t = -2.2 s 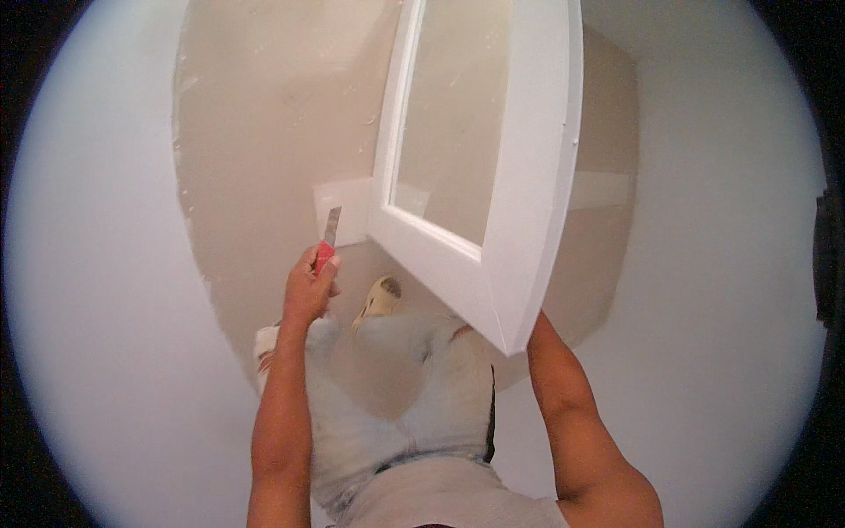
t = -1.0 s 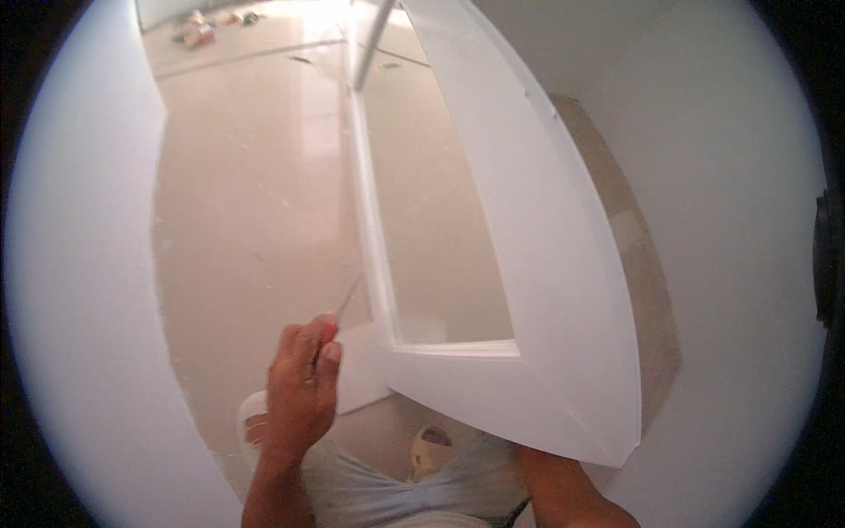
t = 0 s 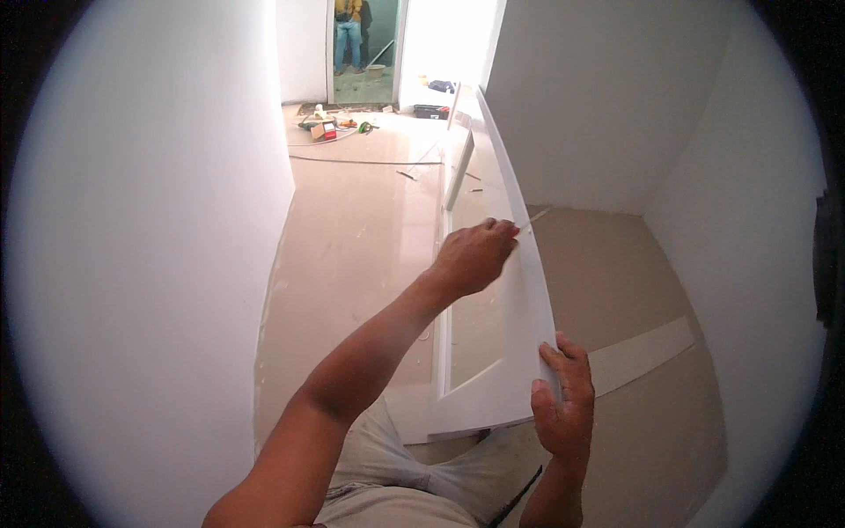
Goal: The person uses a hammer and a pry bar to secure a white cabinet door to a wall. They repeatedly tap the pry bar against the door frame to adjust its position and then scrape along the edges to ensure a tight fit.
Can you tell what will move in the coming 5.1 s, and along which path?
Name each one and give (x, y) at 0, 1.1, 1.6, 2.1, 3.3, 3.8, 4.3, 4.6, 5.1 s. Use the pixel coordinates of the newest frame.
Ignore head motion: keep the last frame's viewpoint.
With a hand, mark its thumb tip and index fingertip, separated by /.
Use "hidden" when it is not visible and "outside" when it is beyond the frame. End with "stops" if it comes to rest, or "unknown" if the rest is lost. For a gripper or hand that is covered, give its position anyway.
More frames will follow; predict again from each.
red utility knife: (512, 232) (480, 235) (479, 232) (483, 230) (483, 226) (489, 230) (485, 227) stops
white cabinet door with mirror panels: (486, 211) (521, 265) (513, 261) (517, 263) (517, 260) (517, 266) (521, 262) (527, 264) (531, 265)
left hand: (511, 243)/(506, 232) (494, 243)/(462, 240) (493, 240)/(459, 238) (499, 238)/(465, 232) (491, 237)/(468, 222) (500, 242)/(475, 236) (493, 237)/(472, 226) (496, 238)/(471, 225) (490, 233)/(471, 224)
right hand: (536, 386)/(546, 351) (519, 389)/(534, 349) (522, 396)/(536, 355) (528, 394)/(537, 357) (526, 394)/(537, 363) (531, 394)/(540, 363) (528, 398)/(540, 367) stops

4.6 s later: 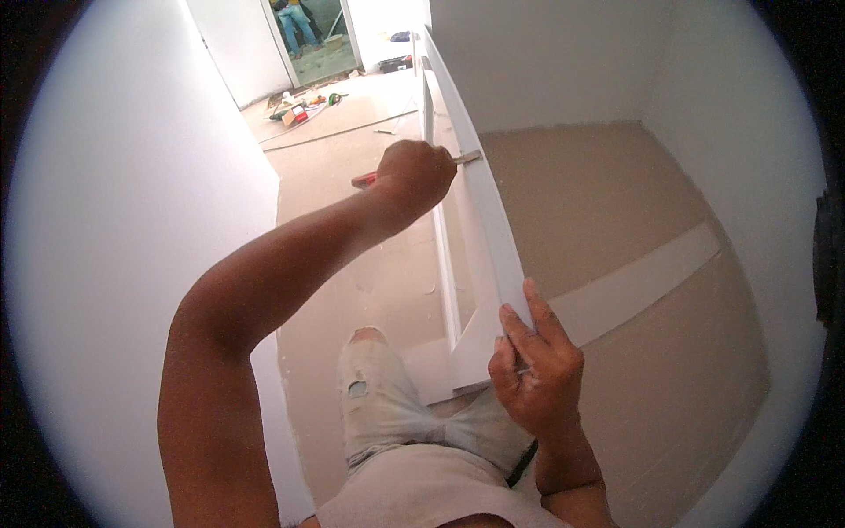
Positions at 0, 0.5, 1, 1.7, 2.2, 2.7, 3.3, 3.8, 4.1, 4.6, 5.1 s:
red utility knife: (436, 165) (430, 163) (428, 164) (430, 161) (426, 155) (425, 123) (424, 199) (439, 304) (433, 307) (438, 300) (459, 238)
white cabinet door with mirror panels: (467, 195) (468, 195) (470, 194) (472, 191) (472, 190) (483, 188) (455, 196) (449, 233) (443, 242) (483, 188) (485, 143)
left hand: (448, 173)/(419, 168) (439, 170)/(418, 166) (440, 170)/(412, 160) (438, 169)/(412, 159) (437, 165)/(409, 157) (442, 147)/(437, 141) (441, 209)/(445, 199) (430, 298)/(447, 300) (425, 301)/(442, 303) (437, 295)/(447, 300) (457, 226)/(463, 246)
right hand: (501, 344)/(508, 311) (499, 344)/(507, 312) (499, 344)/(506, 310) (495, 351)/(503, 314) (491, 356)/(501, 320) (506, 341)/(513, 308) (539, 337)/(541, 304) (565, 339)/(582, 300) (520, 324)/(557, 275) (507, 176)/(527, 141) (522, 231)/(534, 209)

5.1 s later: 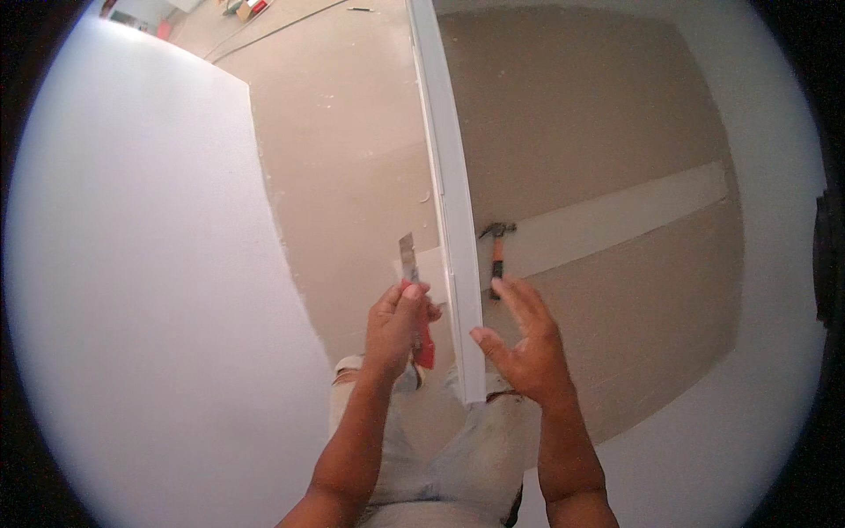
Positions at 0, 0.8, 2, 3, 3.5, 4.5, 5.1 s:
red utility knife: (415, 293) (401, 338) (364, 283) (361, 296) (351, 268) (364, 268) (374, 279)
white cabinet door with mirror panels: (446, 158) (446, 158) (418, 151) (418, 153) (419, 122) (419, 100) (432, 97)
left hand: (410, 289)/(421, 292) (372, 322)/(383, 307) (389, 97)/(421, 90) (383, 94)/(417, 84) (391, 256)/(437, 245) (391, 230)/(423, 214) (385, 196)/(447, 205)
right hand: (475, 337)/(500, 284) (384, 339)/(417, 331) (389, 300)/(374, 285) (376, 280)/(379, 282) (361, 262)/(337, 271) (371, 259)/(345, 273) (398, 284)/(379, 270)

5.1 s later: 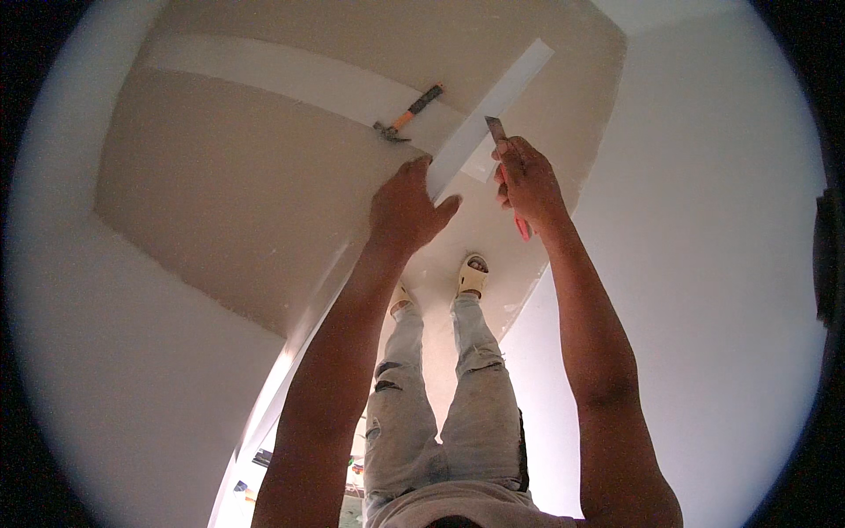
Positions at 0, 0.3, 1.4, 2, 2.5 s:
red utility knife: (506, 165) (506, 174) (491, 195) (501, 181) (494, 186)
white cabinet door with mirror panels: (367, 244) (390, 244) (392, 245) (389, 244) (384, 248)
left hand: (453, 207)/(420, 169) (371, 306)/(344, 285) (377, 304)/(352, 284) (377, 302)/(352, 282) (374, 308)/(351, 289)
right hand: (497, 149)/(497, 168) (492, 166)/(493, 168) (490, 189)/(483, 166) (491, 171)/(498, 180) (490, 190)/(490, 180)

